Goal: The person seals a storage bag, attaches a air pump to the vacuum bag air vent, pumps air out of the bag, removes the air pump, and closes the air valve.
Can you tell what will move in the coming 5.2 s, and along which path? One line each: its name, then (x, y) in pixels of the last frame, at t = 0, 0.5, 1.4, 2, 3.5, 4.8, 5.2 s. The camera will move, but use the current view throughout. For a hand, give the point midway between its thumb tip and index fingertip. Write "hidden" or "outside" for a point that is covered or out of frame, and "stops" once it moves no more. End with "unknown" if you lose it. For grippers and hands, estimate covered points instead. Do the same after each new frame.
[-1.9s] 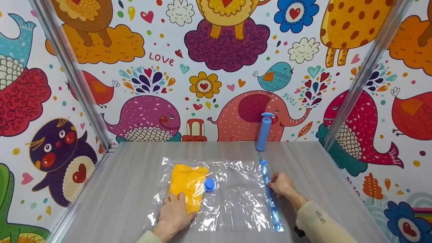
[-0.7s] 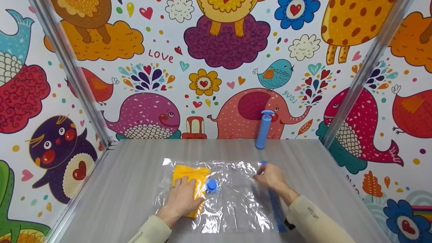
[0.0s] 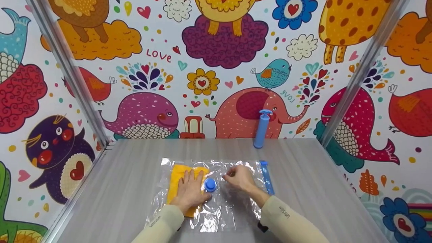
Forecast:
right hand: (224, 181) (211, 187) (210, 190) (209, 192) (211, 189) stops

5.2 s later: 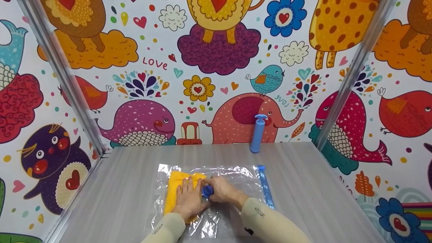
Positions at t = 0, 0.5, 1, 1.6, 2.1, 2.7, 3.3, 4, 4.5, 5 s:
round blue valve cap: (207, 191) (206, 189) (206, 190) (210, 188) (221, 181) (249, 172) (267, 174) (278, 179) stops
right hand: (207, 194) (206, 196) (208, 196) (211, 196) (221, 188) (247, 177) (267, 176) (277, 181) (276, 181) (273, 170)

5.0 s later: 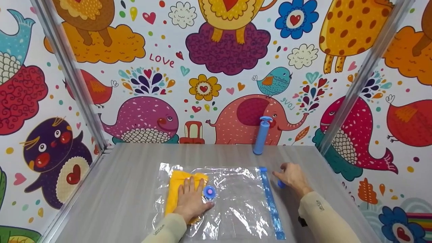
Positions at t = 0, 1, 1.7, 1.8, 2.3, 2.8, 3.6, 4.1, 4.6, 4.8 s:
blue hand air pump: (262, 136) (262, 136) (262, 136) (262, 136) (261, 137) (258, 140) (254, 145) (245, 156) (234, 162) (227, 166)
right hand: (276, 173) (269, 140) (263, 128) (263, 128) (261, 132) (257, 132) (253, 137) (244, 145) (232, 152) (226, 155)

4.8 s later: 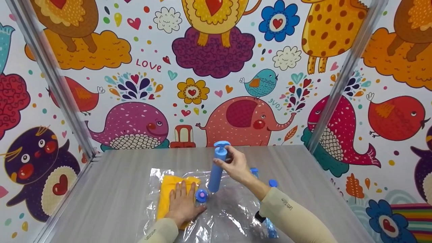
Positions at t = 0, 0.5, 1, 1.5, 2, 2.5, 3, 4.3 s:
blue hand air pump: (217, 168) (208, 175) (206, 178) stops
left hand: (199, 197) (199, 198) (199, 197) (199, 198) (203, 187) (206, 184) (204, 185) (208, 181)
right hand: (216, 158) (209, 164) (204, 169) (201, 174) (201, 172) stops

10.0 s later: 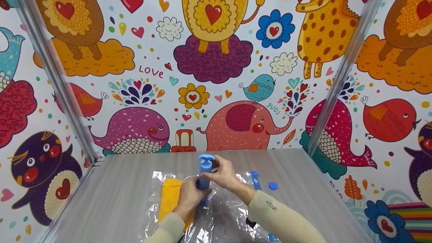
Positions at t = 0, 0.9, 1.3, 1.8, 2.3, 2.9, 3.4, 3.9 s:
left hand: (207, 188) (207, 186) (206, 184) (206, 186) (200, 193) (194, 203) stops

